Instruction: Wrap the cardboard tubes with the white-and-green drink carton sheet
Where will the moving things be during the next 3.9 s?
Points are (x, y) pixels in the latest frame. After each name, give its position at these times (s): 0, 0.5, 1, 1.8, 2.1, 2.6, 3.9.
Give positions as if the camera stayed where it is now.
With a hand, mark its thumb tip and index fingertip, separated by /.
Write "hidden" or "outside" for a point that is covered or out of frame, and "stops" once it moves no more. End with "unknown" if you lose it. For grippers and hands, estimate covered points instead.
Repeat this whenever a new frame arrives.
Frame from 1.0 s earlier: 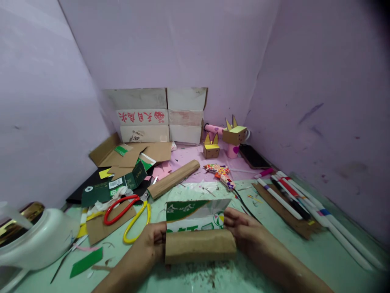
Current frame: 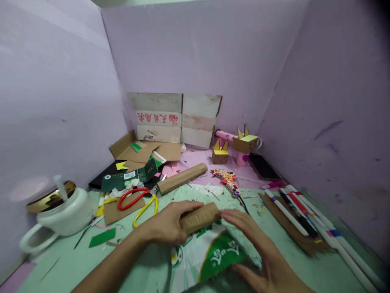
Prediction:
partly rolled white-and-green carton sheet with brown backing: (204, 243) (196, 244) (195, 243) (193, 243) (196, 242) (194, 240) (194, 244)
left hand: (184, 236)/(207, 206) (181, 292)/(188, 265) (180, 263)/(185, 273) (169, 253)/(181, 244) (182, 217)/(184, 207) (183, 228)/(183, 212) (169, 224)/(167, 217)
right hand: (230, 261)/(224, 219) (220, 282)/(210, 264) (216, 263)/(214, 272) (213, 280)/(201, 267) (224, 216)/(217, 207) (204, 223)/(199, 208) (204, 225)/(199, 211)

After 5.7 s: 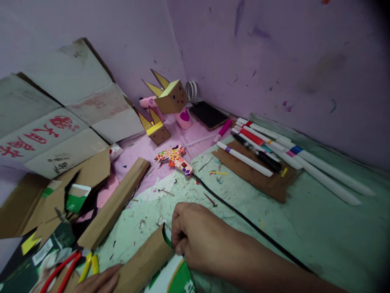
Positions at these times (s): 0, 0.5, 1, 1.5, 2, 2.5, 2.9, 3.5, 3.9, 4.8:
partly rolled white-and-green carton sheet with brown backing: (157, 269) (152, 292) outside (101, 265) (126, 254) (115, 263) (122, 275) (120, 272) (123, 262) (129, 263)
right hand: (184, 248)/(173, 255) (185, 245)/(176, 255) (171, 256)/(167, 252) outside/(132, 232) (139, 251)/(143, 225) (132, 281)/(146, 212) (129, 271)/(145, 238) (126, 254)/(148, 239) (137, 248)/(160, 250) (132, 276)/(148, 232)

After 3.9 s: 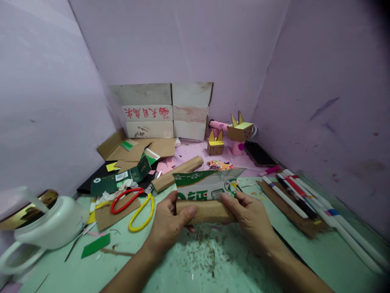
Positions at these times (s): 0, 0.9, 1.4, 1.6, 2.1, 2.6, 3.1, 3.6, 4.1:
left hand: (199, 207)/(189, 198) (202, 209)/(194, 195) (206, 212)/(196, 193) (206, 212)/(196, 195) (199, 207)/(189, 192) (199, 206)/(190, 191) (202, 207)/(196, 190) (193, 198)/(194, 201) (191, 196)/(194, 196)
right hand: (220, 194)/(225, 206) (211, 206)/(214, 195) (210, 209)/(214, 200) (210, 210)/(214, 202) (218, 200)/(215, 202) (222, 197)/(224, 212) (215, 202)/(214, 200) (218, 199)/(220, 202) (218, 199)/(216, 199)

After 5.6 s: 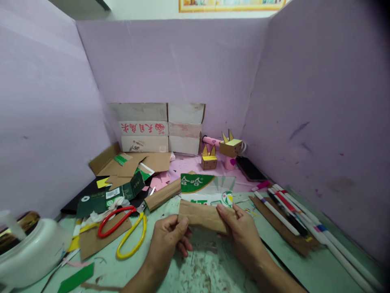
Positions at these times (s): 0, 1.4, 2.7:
partly rolled white-and-green carton sheet with brown backing: (206, 203) (190, 192) (198, 207)
left hand: (191, 217)/(190, 229) (190, 215)/(186, 221) (188, 218)/(178, 210)
right hand: (216, 203)/(217, 204) (222, 201)/(220, 197) (204, 223)/(206, 220)

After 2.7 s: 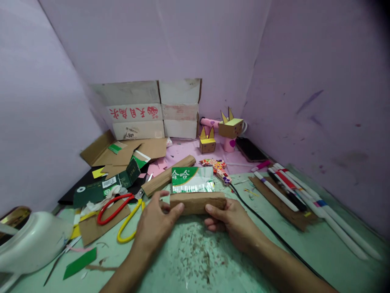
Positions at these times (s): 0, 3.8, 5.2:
partly rolled white-and-green carton sheet with brown backing: (195, 192) (197, 220) (199, 227)
left hand: (184, 204)/(175, 196) (179, 246)/(191, 246) (188, 243)/(188, 256)

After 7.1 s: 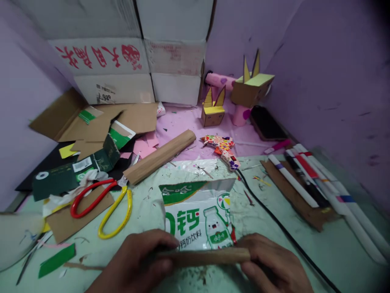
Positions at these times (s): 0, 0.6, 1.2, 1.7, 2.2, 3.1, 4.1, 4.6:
partly rolled white-and-green carton sheet with brown backing: (200, 228) (200, 226) (196, 224) (198, 224) (200, 224) (202, 220) (193, 228) (203, 258)
left hand: (167, 261)/(174, 241) (173, 244)/(175, 252) (153, 243)/(167, 226) unknown

